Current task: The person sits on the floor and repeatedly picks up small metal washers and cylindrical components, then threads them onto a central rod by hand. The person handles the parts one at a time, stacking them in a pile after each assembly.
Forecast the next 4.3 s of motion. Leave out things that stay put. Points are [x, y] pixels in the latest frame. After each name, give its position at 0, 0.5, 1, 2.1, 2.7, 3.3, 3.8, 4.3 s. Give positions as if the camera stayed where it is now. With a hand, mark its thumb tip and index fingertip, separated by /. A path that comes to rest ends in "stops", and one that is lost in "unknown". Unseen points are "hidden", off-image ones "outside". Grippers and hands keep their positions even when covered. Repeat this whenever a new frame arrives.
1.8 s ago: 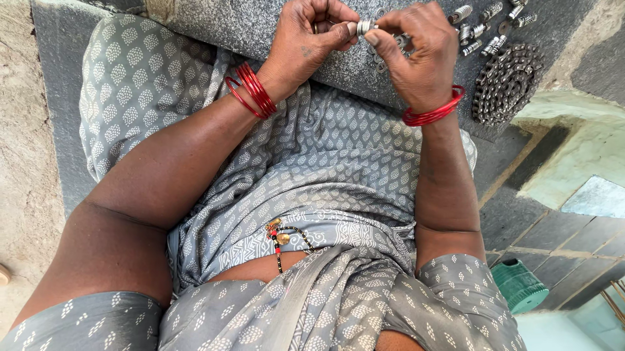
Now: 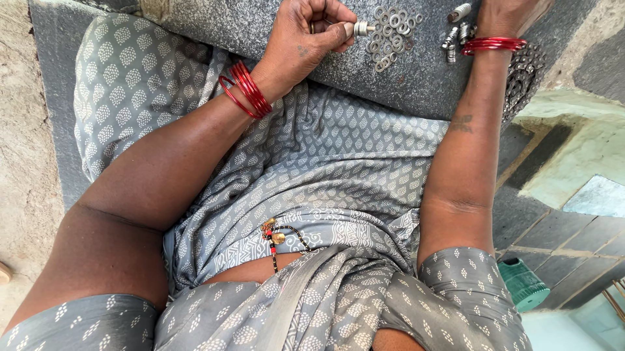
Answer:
metal rod stacked with washers: [361, 28] [359, 28] [359, 27] [355, 25] [356, 27] [359, 31] [463, 46] [454, 48]

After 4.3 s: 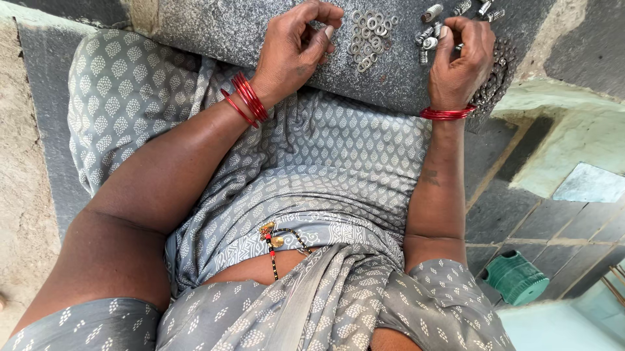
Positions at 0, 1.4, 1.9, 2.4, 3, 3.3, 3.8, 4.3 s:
metal rod stacked with washers: hidden hidden [354, 47] [353, 32] [353, 41] [355, 44] [358, 45] [352, 39]
small metal washer: hidden hidden hidden hidden hidden [385, 42] [359, 45] [348, 40]
left hand: [329, 26]/[339, 15] [343, 29]/[350, 14] [353, 51]/[360, 44] [349, 39]/[346, 33] [348, 46]/[350, 36] [350, 47]/[350, 37] [349, 47]/[353, 37] [346, 43]/[352, 28]
right hand: [446, 25]/[448, 25] outside [360, 51]/[366, 40] [396, 40]/[401, 23] [385, 39]/[391, 32] [382, 45]/[394, 35] [366, 48]/[369, 35] [398, 55]/[399, 53]

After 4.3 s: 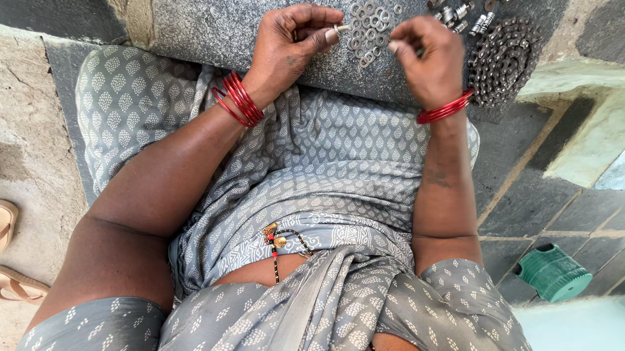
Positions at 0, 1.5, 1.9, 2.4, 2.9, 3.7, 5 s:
metal rod stacked with washers: [341, 28] [349, 43] [348, 41] [344, 22] [345, 28] [349, 36] [350, 30]
small metal washer: [336, 29] [345, 44] [342, 41] [338, 23] [342, 29] hidden hidden
small metal washer: hidden [352, 43] [344, 41] [340, 23] [344, 28] [346, 37] hidden
left hand: [334, 33]/[339, 16] [339, 43]/[346, 32] [338, 41]/[343, 28] [333, 27]/[336, 10] [336, 31]/[339, 18] [339, 35]/[341, 26] [339, 33]/[341, 20]
right hand: [394, 41]/[395, 38] [362, 41]/[358, 33] [370, 32]/[369, 28] [384, 43]/[383, 43] [344, 48]/[357, 39] [366, 32]/[367, 24] [375, 49]/[379, 46]

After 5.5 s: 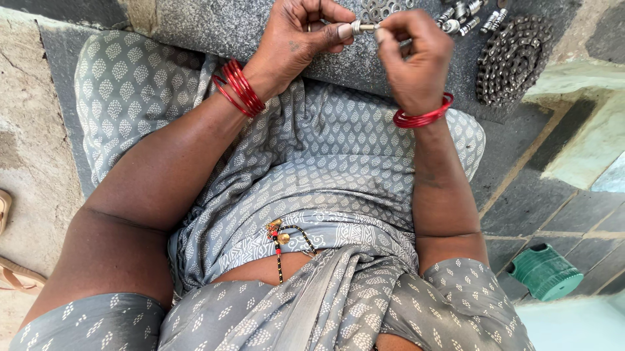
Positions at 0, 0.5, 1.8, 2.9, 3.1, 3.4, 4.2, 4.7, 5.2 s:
small metal washer: [378, 28] [363, 28] [362, 28] hidden hidden hidden hidden hidden hidden
right hand: [384, 31]/[385, 30] [374, 34]/[382, 30] [396, 36]/[406, 30] [427, 4]/[434, 7] [420, 17]/[421, 14] [399, 21]/[403, 11] [367, 27]/[371, 21] outside outside

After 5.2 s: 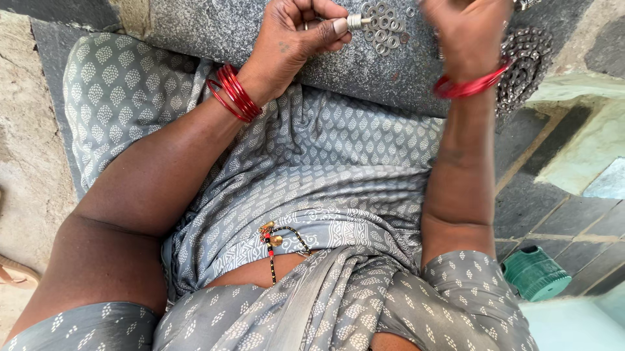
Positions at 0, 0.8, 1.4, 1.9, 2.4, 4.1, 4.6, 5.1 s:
metal rod stacked with washers: [356, 21] [350, 32] [350, 35] [349, 36] [351, 34] hidden hidden hidden
left hand: [341, 26]/[343, 17] [339, 32]/[337, 26] [337, 31]/[338, 27] [339, 33]/[338, 29] [337, 30]/[338, 24] [333, 29]/[346, 13] [332, 21]/[344, 6] [336, 26]/outside
right hand: outside [360, 36]/[363, 27] [359, 40]/[365, 34] [364, 41]/[366, 35] [385, 32]/[377, 24] unknown

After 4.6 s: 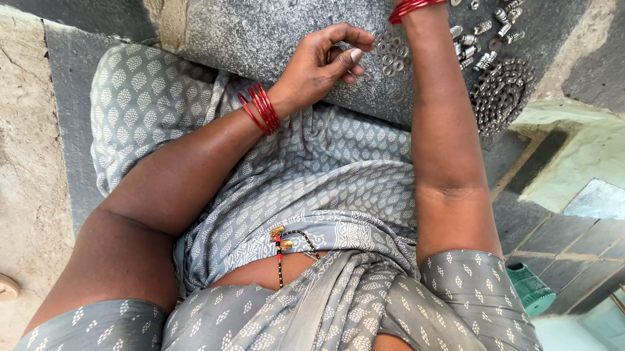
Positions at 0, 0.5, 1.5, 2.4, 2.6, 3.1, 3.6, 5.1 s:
small metal washer: hidden hidden hidden hidden hidden [396, 64] [379, 63] [379, 66]
left hand: [358, 51]/[370, 39] [363, 56]/[368, 30] [378, 67]/[379, 57] [376, 70]/[376, 60] stops

